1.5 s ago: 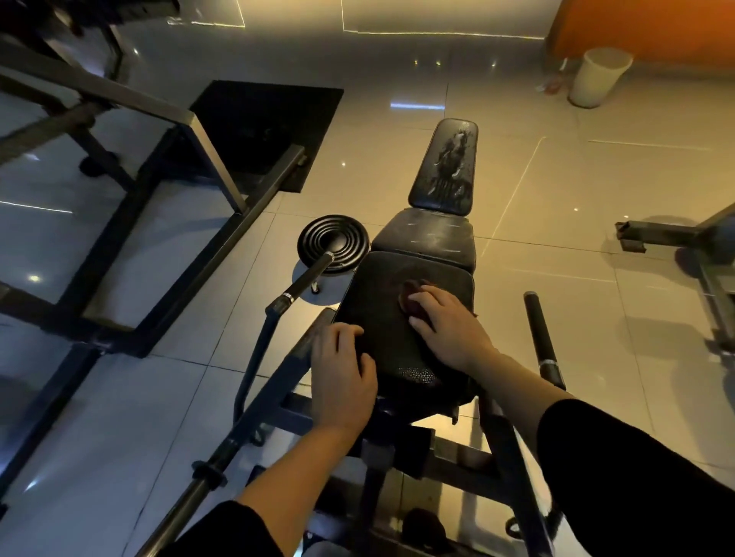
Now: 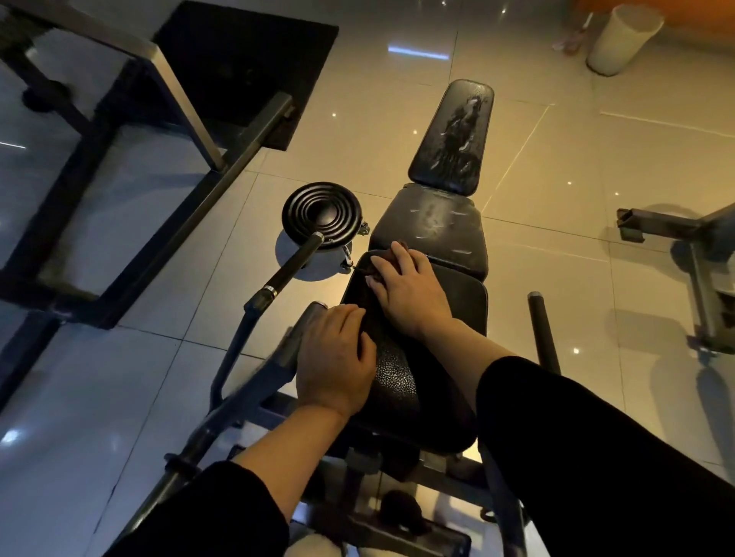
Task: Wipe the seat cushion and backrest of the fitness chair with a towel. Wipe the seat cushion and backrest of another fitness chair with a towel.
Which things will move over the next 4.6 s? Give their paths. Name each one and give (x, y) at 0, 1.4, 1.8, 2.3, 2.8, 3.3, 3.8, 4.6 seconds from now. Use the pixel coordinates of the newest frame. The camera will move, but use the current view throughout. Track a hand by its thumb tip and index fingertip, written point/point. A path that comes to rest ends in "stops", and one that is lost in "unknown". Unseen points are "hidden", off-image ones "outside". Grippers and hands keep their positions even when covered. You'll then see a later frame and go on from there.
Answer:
dark reddish-brown towel: (382, 271) (459, 307) (427, 350) (333, 347) (326, 358) (280, 394) outside hidden
left hand: (363, 336)/(358, 312) (358, 338)/(357, 319) (318, 382)/(315, 362) (306, 389)/(302, 365) (306, 397)/(295, 359) (272, 412)/(265, 376) outside unknown
right hand: (371, 275)/(375, 252) (446, 322)/(451, 294) (409, 372)/(410, 328) (328, 384)/(320, 342) (315, 382)/(308, 343) (281, 416)/(270, 388) outside unknown

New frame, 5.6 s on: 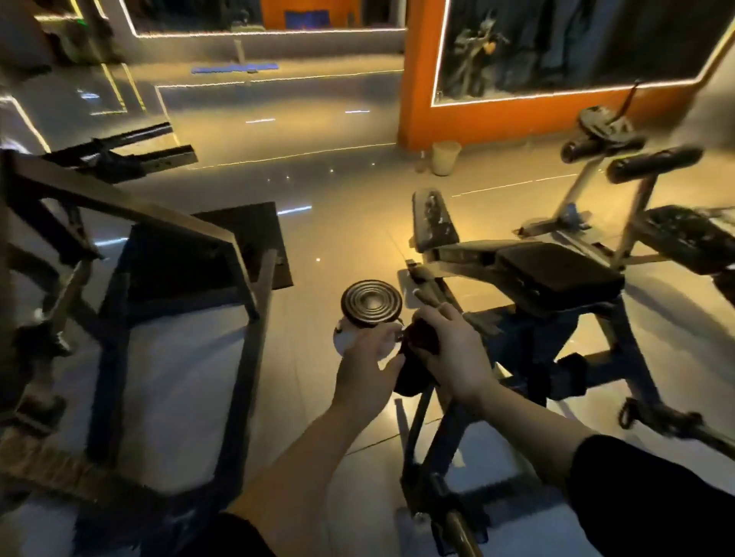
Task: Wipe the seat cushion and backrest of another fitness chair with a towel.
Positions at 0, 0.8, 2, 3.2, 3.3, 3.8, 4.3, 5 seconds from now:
dark reddish-brown towel: (417, 350) (522, 280) (530, 277) (526, 291) (525, 288) (515, 288) (518, 283) (521, 288)
left hand: (402, 354)/(403, 322) (494, 276)/(509, 264) (505, 273)/(534, 269) (498, 272)/(537, 272) (497, 272)/(536, 272) (501, 272)/(533, 272) (496, 273)/(531, 267) (503, 266)/(526, 270)
right hand: (414, 346)/(408, 311) (515, 282)/(528, 269) (525, 275)/(536, 278) (523, 292)/(538, 291) (520, 289)/(537, 288) (512, 289)/(527, 286) (515, 285)/(526, 277) (518, 291)/(525, 282)

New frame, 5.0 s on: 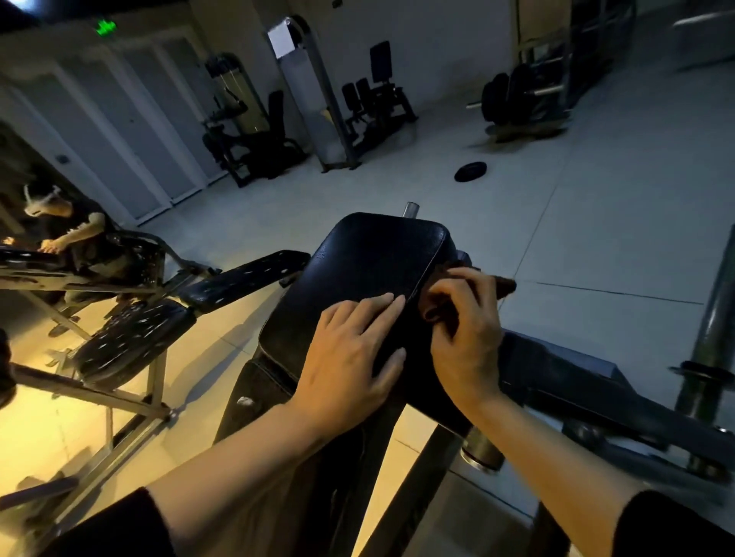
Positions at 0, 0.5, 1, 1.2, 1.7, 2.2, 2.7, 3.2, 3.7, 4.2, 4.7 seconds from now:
dark reddish-brown towel: (443, 299) (445, 297) (432, 325) (444, 310) (435, 327) (441, 310) (469, 289) (445, 278) (454, 284) (438, 302) (433, 318)
left hand: (406, 345)/(402, 295) (406, 353)/(415, 292) (380, 338)/(401, 302) (383, 338)/(404, 301) (382, 335)/(401, 293) (406, 346)/(399, 288) (412, 353)/(401, 287) (423, 342)/(399, 284) (424, 352)/(403, 285) (422, 357)/(405, 290) (411, 384)/(387, 322)
right hand: (441, 312)/(434, 289) (450, 312)/(432, 295) (429, 339)/(422, 312) (443, 332)/(446, 288) (427, 345)/(417, 309) (424, 325)/(430, 272) (456, 294)/(448, 275) (450, 280)/(450, 250) (461, 287)/(461, 266) (437, 309)/(431, 289) (436, 305)/(440, 283)

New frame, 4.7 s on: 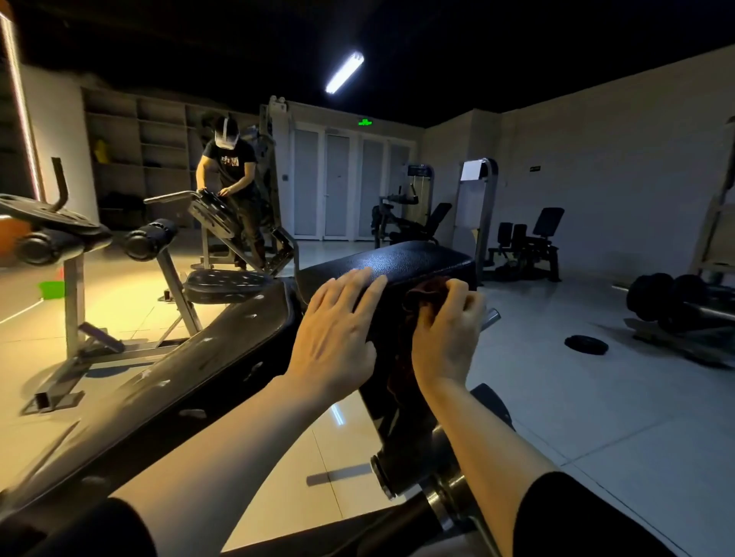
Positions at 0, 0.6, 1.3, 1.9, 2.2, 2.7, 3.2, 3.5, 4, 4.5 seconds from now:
dark reddish-brown towel: (420, 312) (368, 321) (332, 356) (350, 347) (374, 348) (360, 346) (364, 336) (374, 322) (401, 311) (416, 305)
left hand: (367, 338)/(379, 271) (338, 374)/(338, 299) (320, 429)/(310, 349) (338, 411)/(325, 343) (342, 410)/(328, 343) (351, 417)/(328, 349) (353, 415)/(329, 343) (373, 419)/(354, 339) (390, 390)/(368, 312) (396, 395)/(377, 315)
right hand: (428, 303)/(441, 287) (369, 326)/(374, 301) (330, 340)/(330, 316) (352, 337)/(348, 318) (384, 327)/(375, 312) (366, 332)/(357, 316) (368, 330)/(364, 303) (380, 323)/(375, 294) (404, 317)/(401, 297) (419, 313)/(420, 289)

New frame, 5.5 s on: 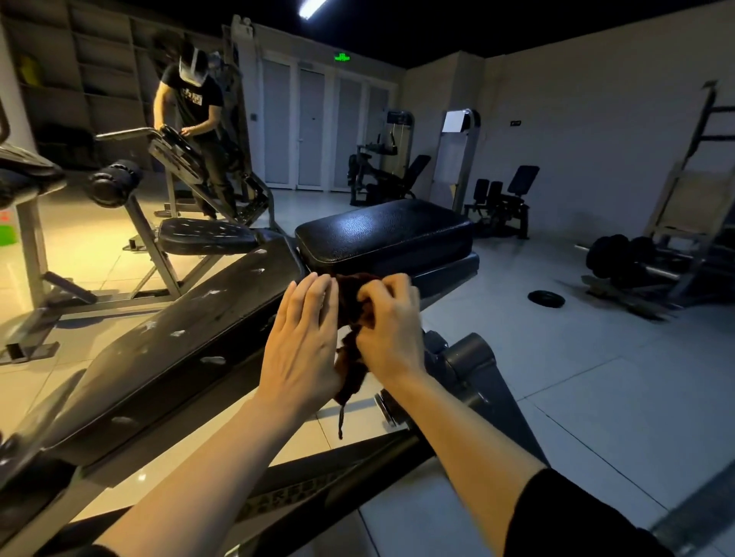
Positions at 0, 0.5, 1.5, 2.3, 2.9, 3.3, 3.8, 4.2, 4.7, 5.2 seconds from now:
dark reddish-brown towel: (354, 327) (381, 308) (364, 297) (415, 287) (451, 278) (449, 273) (430, 270) (400, 297) (350, 293) (265, 362)
left hand: (345, 359)/(327, 284) (343, 346)/(334, 281) (326, 348)/(324, 279) (395, 330)/(382, 273) (403, 336)/(404, 274) (403, 333)/(400, 272) (357, 342)/(355, 282) (348, 347)/(345, 284) (316, 360)/(312, 295) (253, 425)/(226, 349)
right hand: (363, 315)/(361, 295) (395, 280)/(406, 256) (370, 272)/(377, 258) (430, 266)/(422, 255) (462, 256)/(470, 234) (461, 251)/(468, 234) (436, 252)/(439, 243) (408, 263)/(416, 253) (354, 279)/(357, 266) (264, 343)/(260, 332)

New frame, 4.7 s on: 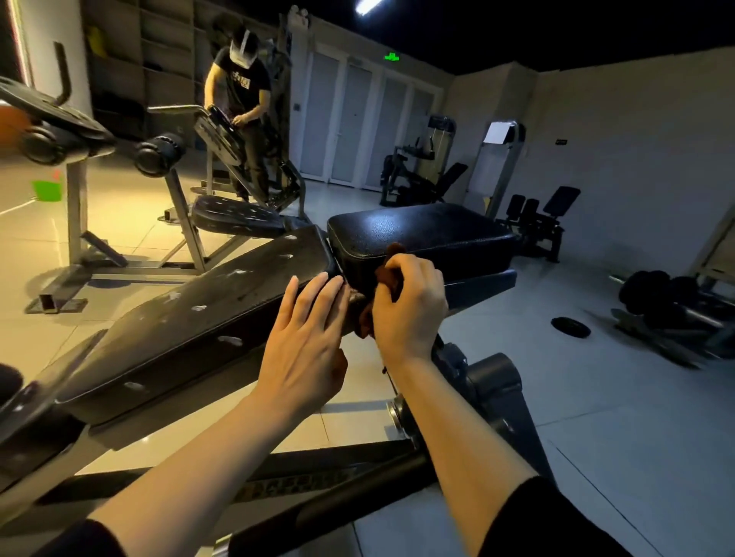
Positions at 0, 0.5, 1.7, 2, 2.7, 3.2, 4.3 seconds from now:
dark reddish-brown towel: (378, 293) (282, 351) (251, 367) (254, 355) (279, 342) (255, 338) (218, 368)
left hand: (333, 357)/(338, 289) (260, 413)/(245, 331) (233, 425)/(205, 352) (236, 431)/(207, 357) (240, 433)/(211, 360) (230, 425)/(197, 355) (206, 431)/(167, 362)
right hand: (384, 279)/(389, 266) (283, 332)/(281, 319) (255, 337)/(252, 326) (253, 341)/(257, 320) (296, 317)/(303, 303) (258, 331)/(261, 307) (217, 352)/(220, 332)

